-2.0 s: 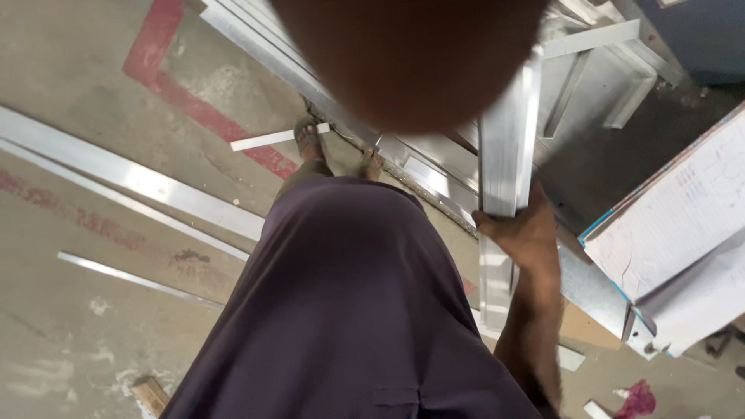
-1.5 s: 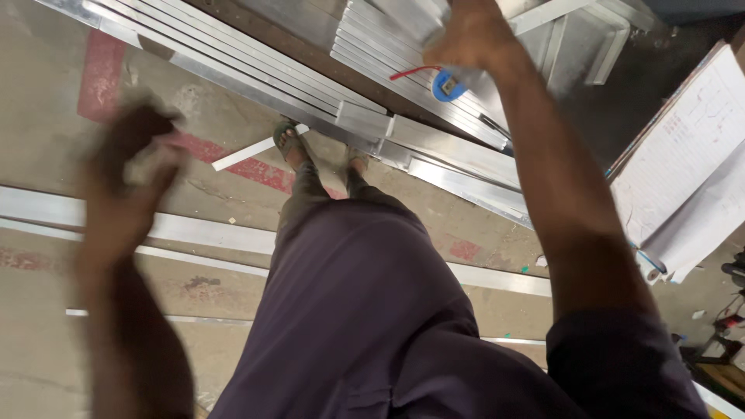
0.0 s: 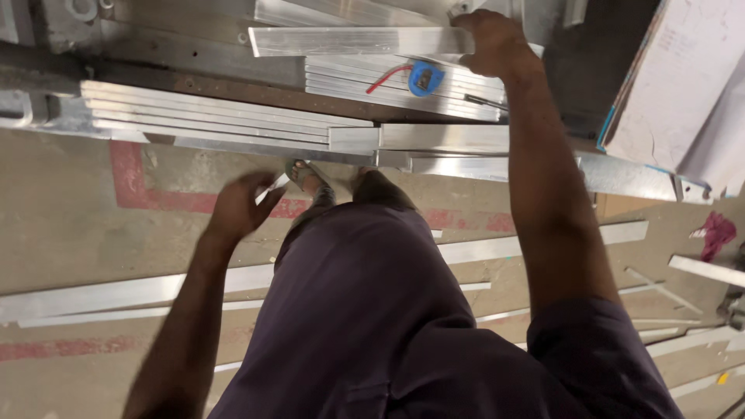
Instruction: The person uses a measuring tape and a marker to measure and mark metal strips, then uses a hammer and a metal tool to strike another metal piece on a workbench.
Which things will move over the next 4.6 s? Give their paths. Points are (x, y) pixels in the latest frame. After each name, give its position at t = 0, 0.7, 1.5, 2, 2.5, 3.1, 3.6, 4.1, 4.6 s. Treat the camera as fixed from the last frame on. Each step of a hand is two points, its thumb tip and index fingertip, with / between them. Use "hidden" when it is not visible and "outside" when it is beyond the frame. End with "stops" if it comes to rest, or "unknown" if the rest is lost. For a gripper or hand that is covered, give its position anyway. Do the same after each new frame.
bundle of aluminium strips: (361, 41) (406, 25) (414, 36) (418, 20) (406, 21) (409, 15) (401, 17) (363, 1) outside
left hand: (279, 188)/(274, 178) (343, 48)/(333, 15) (349, 30)/outside (336, 36)/outside (325, 11)/outside (329, 19)/outside (317, 19)/outside (282, 7)/outside outside
right hand: (461, 64)/(455, 23) (467, 70)/(469, 31) (490, 192)/(507, 179) (499, 76)/(503, 16) (478, 46)/(472, 11) (485, 54)/(472, 7) (479, 48)/(469, 12) (463, 34)/outside (485, 40)/(502, 13)

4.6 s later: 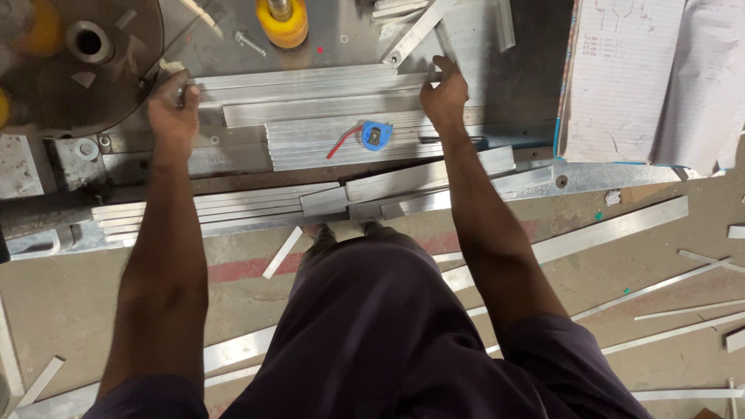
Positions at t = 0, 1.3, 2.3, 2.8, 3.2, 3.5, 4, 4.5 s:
bundle of aluminium strips: (303, 84) (300, 73) (263, 97) (258, 98) (268, 100) (273, 109) (288, 95) (290, 104)
left hand: (198, 90)/(186, 76) (219, 101)/(208, 72) (155, 128)/(143, 105) (183, 133)/(153, 103) (182, 132)/(159, 105) (181, 112)/(176, 106) (185, 111)/(182, 109) (186, 114)/(184, 108)
right hand: (429, 85)/(436, 60) (405, 109)/(399, 95) (365, 65)/(361, 53) (364, 61)/(362, 50) (359, 72)/(353, 59) (365, 81)/(357, 73) (396, 107)/(390, 57) (397, 108)/(389, 77)

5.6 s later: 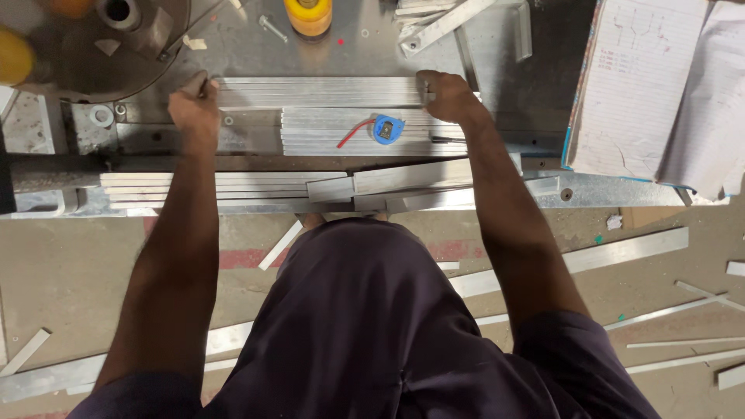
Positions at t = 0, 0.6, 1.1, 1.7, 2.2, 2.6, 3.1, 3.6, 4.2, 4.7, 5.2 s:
blue tape measure with red strap: (388, 129) (380, 131) (357, 125) (350, 137) (461, 84) (438, 107) (404, 143) (361, 188) (379, 222) (475, 272) (660, 336)
black marker pen: (448, 140) (448, 140) (448, 140) (448, 140) (448, 140) (448, 140) (448, 140) (448, 140) (433, 126) (532, 233) (639, 349)
left hand: (217, 82)/(213, 77) (221, 80)/(218, 75) (314, 133)/(313, 123) (333, 145)/(328, 138) (213, 79)/(205, 76) (219, 79)/(216, 73) (199, 59)/(190, 49) (359, 150)/(374, 160) (387, 191)/(389, 203) (510, 246)/(492, 274) (690, 355)/(656, 345)
right hand: (429, 104)/(419, 78) (371, 155)/(377, 114) (353, 140)/(365, 112) (334, 144)/(342, 136) (461, 73)/(472, 85) unknown

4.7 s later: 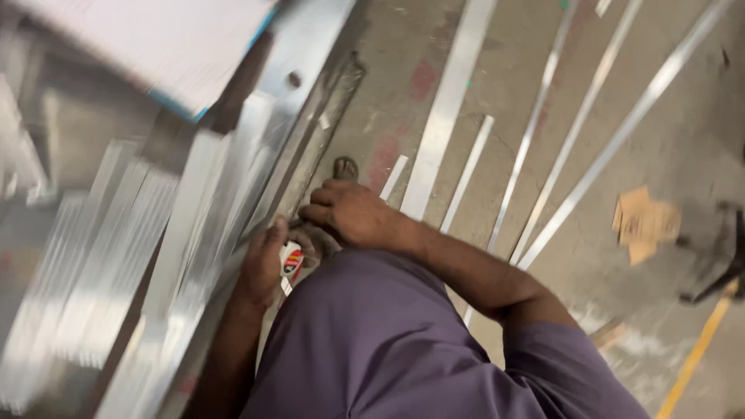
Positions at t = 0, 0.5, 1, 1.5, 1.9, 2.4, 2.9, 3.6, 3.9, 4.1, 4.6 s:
blue tape measure with red strap: (291, 258) (485, 78) outside outside outside outside outside outside outside outside outside
black marker pen: (322, 141) (528, 76) outside outside outside outside outside outside outside outside outside
left hand: (272, 217)/(304, 241) (508, 68)/(488, 90) outside outside outside outside outside outside outside outside outside
right hand: (321, 233)/(303, 214) (547, 70)/(541, 77) outside outside outside outside outside outside outside outside outside

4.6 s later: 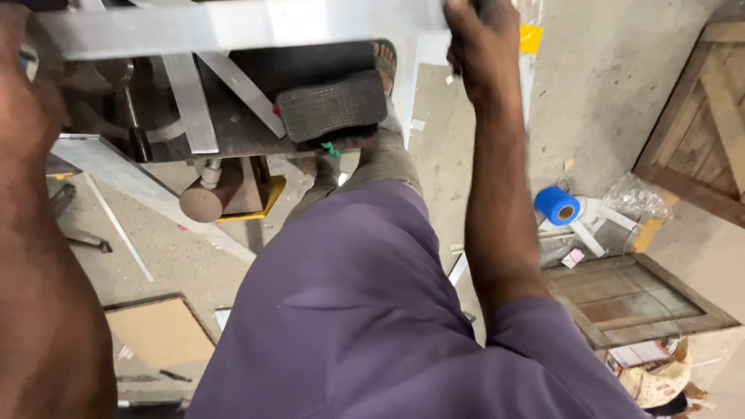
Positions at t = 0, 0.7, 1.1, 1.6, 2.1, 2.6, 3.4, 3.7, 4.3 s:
blue tape measure with red strap: (26, 64) (69, 100) (210, 116) (298, 138) (194, 113) (73, 91) (78, 88) (27, 79) hidden
black marker pen: (477, 6) (461, 50) (453, 72) (432, 102) (490, 106) (471, 95) (469, 69) (459, 78) (191, 98)
long flat aluminium bar: (244, 23) (244, 67) (252, 73) (234, 86) (260, 84) (260, 84) (216, 78) (207, 72) (294, 81)
left hand: (49, 60)/(28, 27) (90, 124)/(65, 105) (228, 119)/(207, 94) (321, 148)/(301, 104) (213, 133)/(184, 114) (122, 113)/(114, 96) (98, 111)/(106, 95) (41, 108)/(52, 97) (26, 117)/(29, 112)
right hand: (450, 4)/(456, 21) (451, 61)/(453, 85) (435, 59)/(436, 76) (398, 106)/(401, 101) (447, 109)/(444, 115) (441, 95)/(438, 111) (462, 83)/(449, 87) (470, 94)/(466, 67) (136, 94)/(137, 90)

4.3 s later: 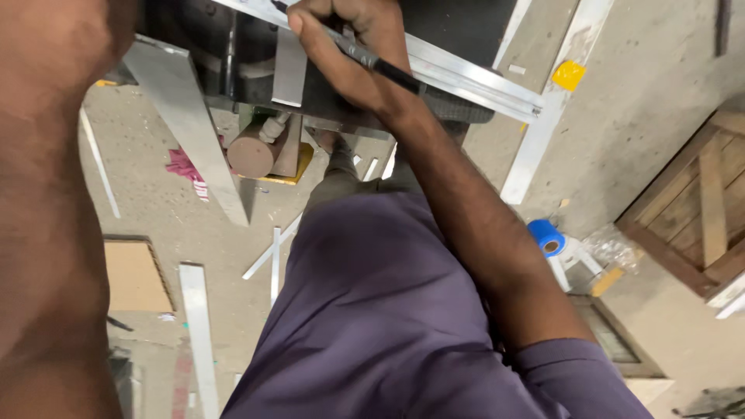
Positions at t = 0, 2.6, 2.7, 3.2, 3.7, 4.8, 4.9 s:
blue tape measure with red strap: hidden (135, 65) (120, 167) (84, 87) (60, 33) stops
black marker pen: (355, 50) (511, 89) (595, 175) (431, 197) (440, 182) (446, 122) (447, 138)
long flat aluminium bar: (425, 61) (280, 37) (280, 37) (280, 37) (234, 3) (277, 200) (295, 183)
black foot pedal switch: (460, 108) (460, 108) (460, 108) (460, 108) (433, 111) (431, 124) (433, 140)
left hand: (127, 9)/(131, 4) (155, 82)/(154, 80) (157, 153)/(135, 145) (61, 43)/(30, 4) outside (165, 309)/(182, 300) (194, 324)/(205, 319)
right hand: (302, 27)/(298, 22) (444, 53)/(425, 44) (566, 134)/(537, 121) (416, 156)/(424, 148) (425, 167)/(432, 173) (432, 181)/(458, 134) (420, 195)/(436, 162)

